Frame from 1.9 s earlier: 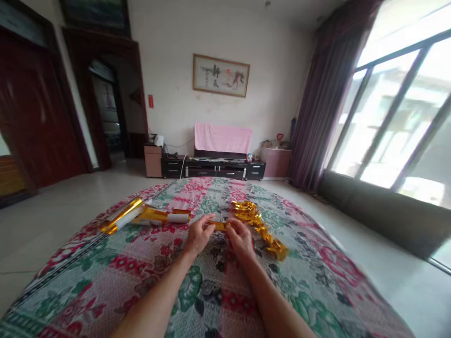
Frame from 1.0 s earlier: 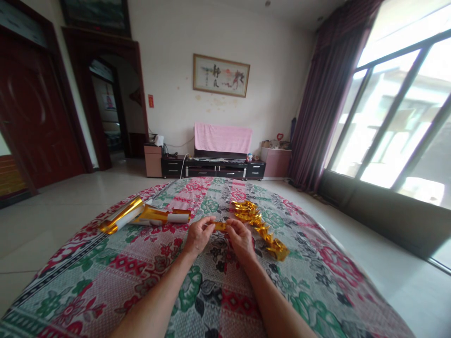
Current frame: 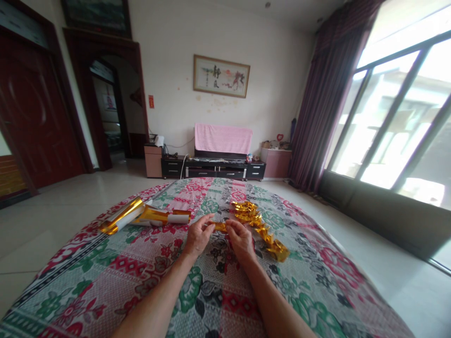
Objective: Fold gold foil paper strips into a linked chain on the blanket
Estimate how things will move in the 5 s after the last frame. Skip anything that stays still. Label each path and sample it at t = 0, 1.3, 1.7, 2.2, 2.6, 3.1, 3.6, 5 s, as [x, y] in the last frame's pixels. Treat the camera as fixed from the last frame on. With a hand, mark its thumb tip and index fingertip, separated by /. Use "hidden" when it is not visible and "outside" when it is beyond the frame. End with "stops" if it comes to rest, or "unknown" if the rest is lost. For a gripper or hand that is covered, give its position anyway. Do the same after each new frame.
left hand: [214, 224]/[214, 215] [220, 228]/[218, 227] [218, 228]/[217, 228] [219, 228]/[217, 228] [218, 226]/[218, 228] [216, 225]/[217, 228] [216, 228]/[217, 233] [218, 231]/[217, 232]
right hand: [227, 225]/[225, 223] [226, 226]/[225, 226] [226, 226]/[225, 227] [224, 227]/[224, 228] [225, 228]/[224, 228] [225, 229]/[223, 226] [225, 232]/[220, 232] [220, 234]/[215, 239]

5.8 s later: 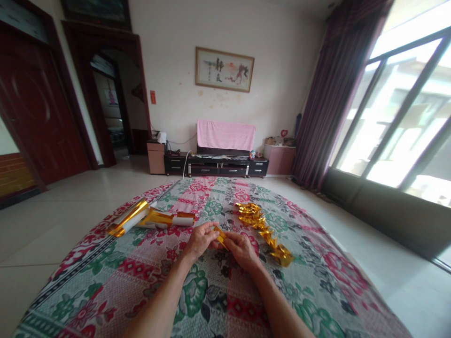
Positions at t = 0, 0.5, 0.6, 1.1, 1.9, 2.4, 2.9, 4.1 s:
small gold foil paper strip: [221, 237] [220, 236] [220, 236] [223, 231] [222, 230] [229, 241] [231, 248] [231, 246]
left hand: [219, 231]/[219, 224] [216, 230]/[218, 222] [216, 229]/[219, 222] [222, 231]/[222, 236] [222, 231]/[220, 240] [228, 237]/[225, 244] [231, 242]/[231, 246] [229, 242]/[225, 254]
right hand: [225, 238]/[216, 236] [224, 239]/[216, 237] [224, 239]/[216, 237] [227, 234]/[221, 232] [227, 235]/[226, 237] [229, 234]/[224, 229] [230, 231]/[224, 230] [234, 230]/[228, 230]

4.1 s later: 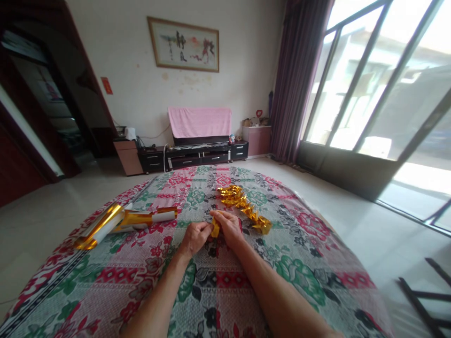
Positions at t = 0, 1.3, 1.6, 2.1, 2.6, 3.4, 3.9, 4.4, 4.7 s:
small gold foil paper strip: [215, 229] [216, 228] [217, 227] [217, 226] [217, 224] [217, 223] [213, 226] [209, 218] [210, 218]
left hand: [213, 226]/[211, 237] [214, 228]/[214, 236] [214, 227]/[214, 236] [214, 226]/[214, 234] [215, 226]/[216, 232] [212, 229]/[217, 229] [212, 222]/[213, 226] [207, 218]/[209, 224] [208, 219]/[209, 226]

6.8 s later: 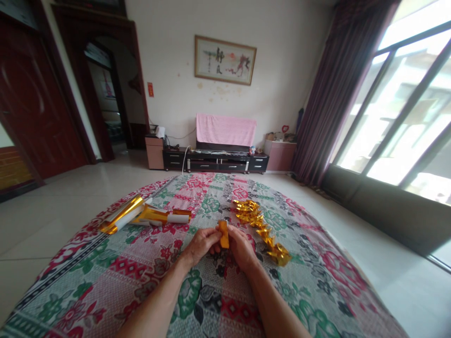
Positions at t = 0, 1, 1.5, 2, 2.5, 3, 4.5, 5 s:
small gold foil paper strip: [224, 234] [224, 230] [224, 230] [218, 234] [216, 234] [215, 226] [218, 228] [221, 228]
left hand: [222, 232]/[223, 242] [223, 232]/[225, 242] [223, 233]/[226, 235] [214, 230]/[219, 229] [213, 230]/[217, 229] [206, 225]/[207, 222] [210, 225]/[213, 224] [212, 228]/[213, 218]
right hand: [229, 227]/[220, 232] [226, 231]/[219, 232] [229, 227]/[223, 230] [226, 231]/[220, 229] [225, 231]/[220, 226] [228, 228]/[231, 227] [227, 232]/[224, 229] [230, 228]/[229, 223]

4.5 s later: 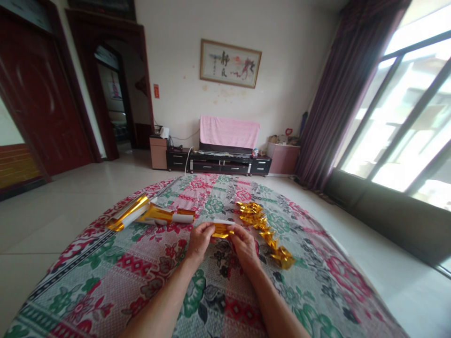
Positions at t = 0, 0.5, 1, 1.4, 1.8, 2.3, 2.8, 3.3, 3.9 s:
left hand: [215, 226]/[217, 225] [216, 228]/[217, 218] [221, 235]/[228, 231] [219, 234]/[223, 231] [219, 231]/[222, 229] [220, 231]/[222, 232] [220, 231]/[221, 229] [221, 230]/[216, 225] [218, 230]/[216, 225]

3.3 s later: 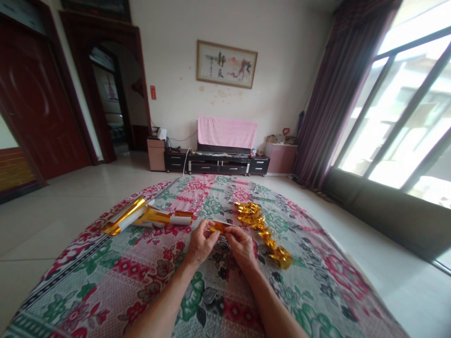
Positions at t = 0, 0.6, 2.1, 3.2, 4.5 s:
small gold foil paper strip: [219, 227] [219, 229] [221, 237] [219, 234] [219, 233]
left hand: [219, 231]/[214, 227] [216, 231]/[214, 226] [219, 230]/[220, 235] [218, 229]/[219, 232] [216, 229]/[219, 230]
right hand: [228, 233]/[225, 231] [227, 235]/[227, 230] [224, 233]/[222, 229] [219, 238]/[218, 229] [218, 240]/[218, 225]

